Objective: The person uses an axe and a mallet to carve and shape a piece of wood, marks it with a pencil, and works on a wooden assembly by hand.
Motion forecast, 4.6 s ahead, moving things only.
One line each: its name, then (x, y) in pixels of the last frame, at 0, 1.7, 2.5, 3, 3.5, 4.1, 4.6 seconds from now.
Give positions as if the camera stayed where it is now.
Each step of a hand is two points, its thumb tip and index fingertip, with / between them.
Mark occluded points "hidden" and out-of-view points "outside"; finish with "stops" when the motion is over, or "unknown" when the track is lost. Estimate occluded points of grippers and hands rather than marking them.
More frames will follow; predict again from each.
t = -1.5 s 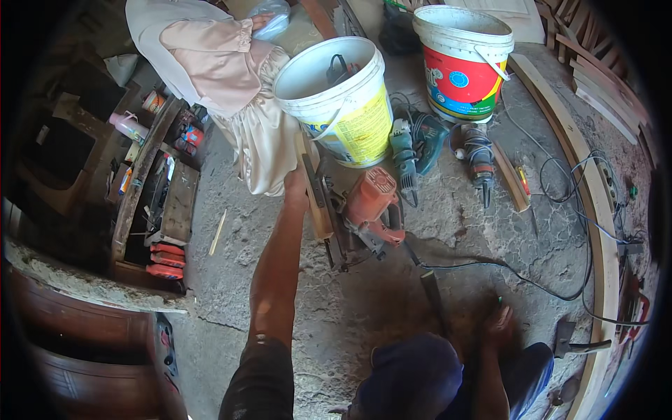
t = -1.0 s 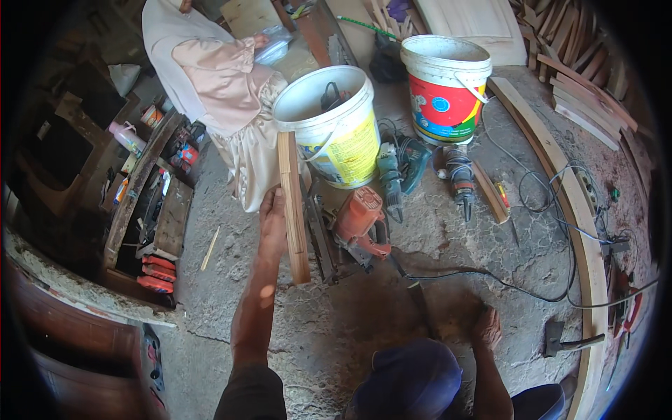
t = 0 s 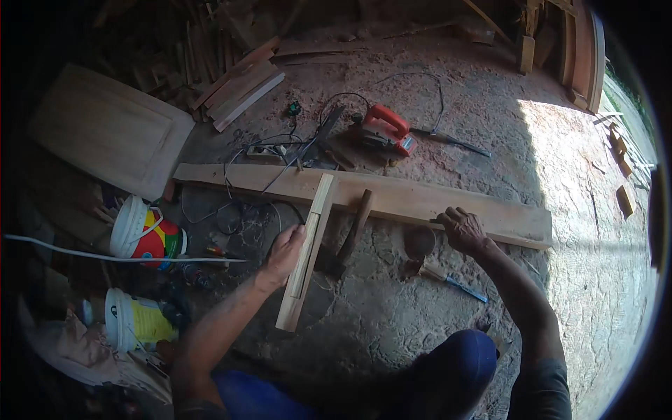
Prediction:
short grooved wooden piece: (307, 252) (339, 205) (333, 208) (361, 221) (359, 191) (363, 189) (349, 190)
hand axe with wooden handle: (346, 244) (466, 95) (465, 138) (479, 140) (476, 75) (429, 34) (362, 1)
green pencil: (437, 220) (453, 170) hidden hidden hidden hidden hidden
narrow chisel with wooden handle: (454, 142) (454, 142) (459, 150) (464, 153) (445, 86) (440, 50) (367, 21)
left hand: (302, 226)/(309, 230) (328, 199)/(326, 203) (344, 196)/(324, 202) (359, 214)/(341, 221) (360, 181)/(336, 192) (367, 179)/(341, 193) (354, 178)/(328, 191)
right hand: (447, 228)/(441, 220) (493, 113)/(486, 104) (474, 163)/(479, 147) (487, 165)/(488, 152) (478, 111)/(483, 100) (442, 23)/(435, 23) (385, 0)/outside

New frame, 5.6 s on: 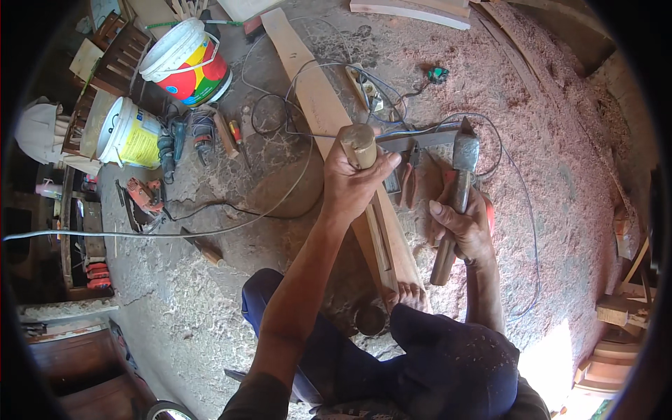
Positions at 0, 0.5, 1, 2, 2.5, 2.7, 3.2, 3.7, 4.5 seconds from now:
hand axe with wooden handle: (460, 184) (465, 188) (455, 178) (478, 187) (495, 196) (495, 197) (490, 196) (474, 206) (455, 241)
narrow chisel with wooden handle: (359, 149) (349, 147) (388, 152) (345, 146) (411, 280) (412, 290) (421, 285) (430, 286) (411, 287)
left hand: (391, 154)/(380, 153) (379, 149)/(370, 150) (406, 152)/(395, 147) (363, 160)/(348, 135) (407, 255)/(398, 247) (398, 256)/(386, 251) (378, 243)/(365, 239) (369, 246)/(354, 243) (422, 266)/(413, 252)
right hand: (430, 205)/(439, 194) (434, 207)/(441, 189) (439, 206)/(450, 178) (457, 215)/(463, 184) (463, 235)/(473, 202) (461, 239)/(472, 204) (457, 239)/(472, 200) (446, 244)/(458, 208) (498, 272)/(496, 252)

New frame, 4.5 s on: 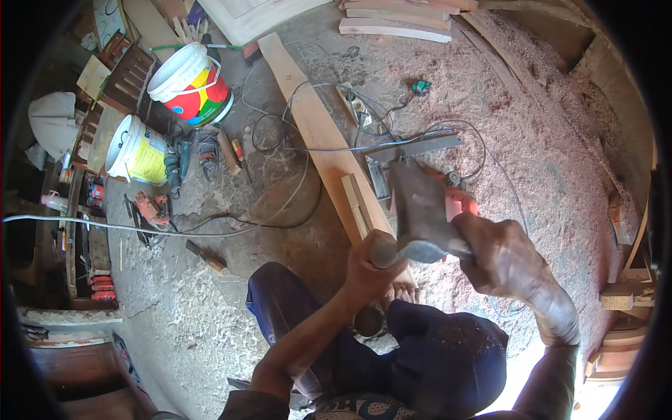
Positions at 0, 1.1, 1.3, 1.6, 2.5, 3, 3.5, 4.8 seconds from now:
hand axe with wooden handle: (428, 223) (416, 199) (415, 213) (419, 210) (430, 203) (466, 206) (465, 208) (462, 220)
narrow chisel with wooden handle: (382, 253) (236, 240) (236, 238) (234, 274) (234, 274) (234, 274) (234, 274) hidden
wide chisel with wooden handle: (207, 257) (207, 257) (207, 257) (207, 254) (279, 168) (390, 153) (385, 156) (345, 192)
left hand: (407, 255)/(398, 242) (274, 262)/(267, 251) (258, 258)/(253, 250) (222, 267)/(222, 255) (323, 179)/(304, 160) (420, 172)/(415, 151) (420, 169)/(411, 154) (355, 197)/(340, 185)
right hand: (475, 249)/(467, 227) (402, 231)/(410, 216) (397, 240)/(406, 225) (402, 238)/(411, 224) (408, 235)/(415, 218) (442, 239)/(449, 220) (441, 242)/(449, 223) (432, 245)/(441, 229)

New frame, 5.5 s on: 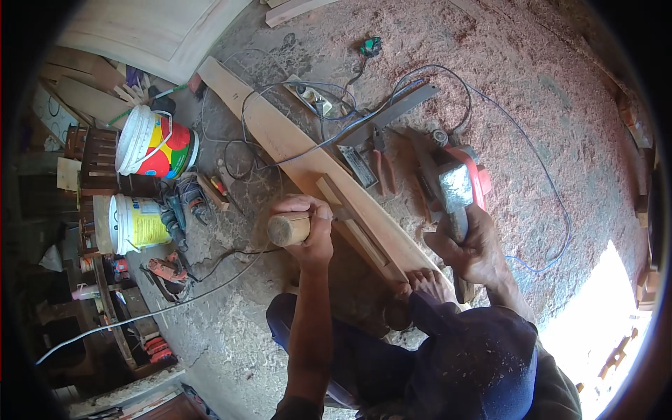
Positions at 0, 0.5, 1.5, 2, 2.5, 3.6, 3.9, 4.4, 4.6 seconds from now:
hand axe with wooden handle: (454, 197) (380, 197) (326, 192) (326, 191) (366, 181) (334, 207) (358, 188) (329, 204) (296, 221)
wide chisel with wooden handle: (292, 228) (302, 208) (279, 203) (268, 201) (287, 211) (293, 218) stops
left hand: (323, 208)/(300, 205) (334, 191)/(309, 188) (345, 192)/(327, 176) (313, 192)/(299, 184) (312, 194)/(300, 193) (344, 195)/(327, 184) (324, 199)/(308, 204) (343, 210)/(329, 199) (348, 207)/(334, 197)
right hand: (429, 240)/(434, 207) (415, 235)/(406, 188) (391, 193)/(371, 173) (394, 215)/(378, 181) (412, 213)/(406, 176) (407, 207)/(384, 192) (412, 215)/(404, 185) (406, 225)/(377, 181) (399, 225)/(373, 197)

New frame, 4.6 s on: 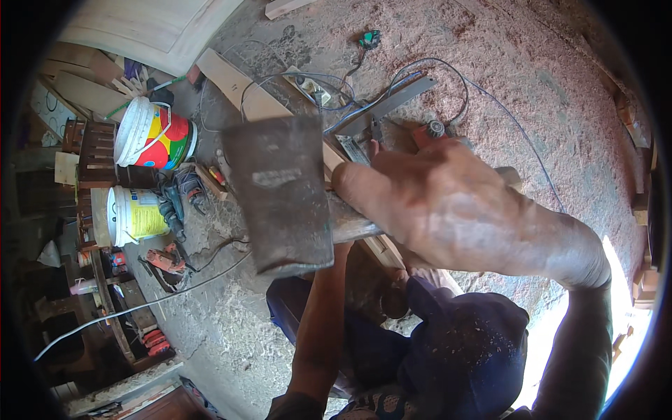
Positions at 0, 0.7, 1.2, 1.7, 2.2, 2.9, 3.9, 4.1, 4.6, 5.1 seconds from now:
hand axe with wooden handle: (299, 202) (347, 192) (352, 197) (330, 217) (358, 200) (339, 217) (354, 207) (357, 207) (343, 218) (343, 215)
wide chisel with wooden handle: (293, 208) (290, 210) (304, 221) (298, 224) (292, 228) hidden (304, 239) (309, 242) (304, 241) (300, 241)
left hand: (348, 194)/(334, 184) (333, 197)/(315, 198) (345, 206)/(333, 206) (357, 207)/(346, 208) (322, 205)/(307, 210) (347, 213)/(330, 201) (339, 215)/(319, 215) (339, 220)/(321, 221) (356, 232)/(338, 216) (354, 224)/(326, 204)
right hand: (399, 207)/(374, 179) (420, 222)/(392, 179) (418, 224)/(400, 186) (405, 219)/(393, 198) (423, 230)/(404, 191) (415, 233)/(389, 197) (421, 231)/(394, 190) (423, 230)/(400, 191) (418, 236)/(380, 189) (412, 230)/(374, 185)

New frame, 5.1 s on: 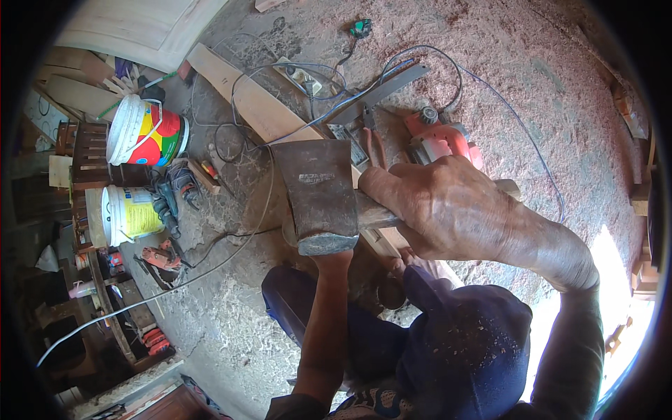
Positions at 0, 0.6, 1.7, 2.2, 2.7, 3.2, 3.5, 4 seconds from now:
hand axe with wooden handle: (331, 203) (323, 222) (352, 208) (311, 239) (339, 234) (350, 215) (347, 223) (334, 241)
wide chisel with wooden handle: (291, 232) hidden (307, 242) (307, 246) (307, 250) (307, 253) hidden hidden
left hand: (346, 214)/(316, 194) (357, 212)/(337, 195) (342, 216)/(328, 221) (360, 223)/(338, 210) (367, 225)/(350, 215) (348, 231)/(329, 227) (368, 232)/(350, 215) (369, 237)/(352, 220)
right hand: (403, 217)/(362, 171) (400, 225)/(381, 207) (418, 237)/(397, 193) (403, 237)/(379, 205) (407, 234)/(390, 210) (424, 233)/(406, 205) (421, 235)/(397, 204) (413, 230)/(401, 215)

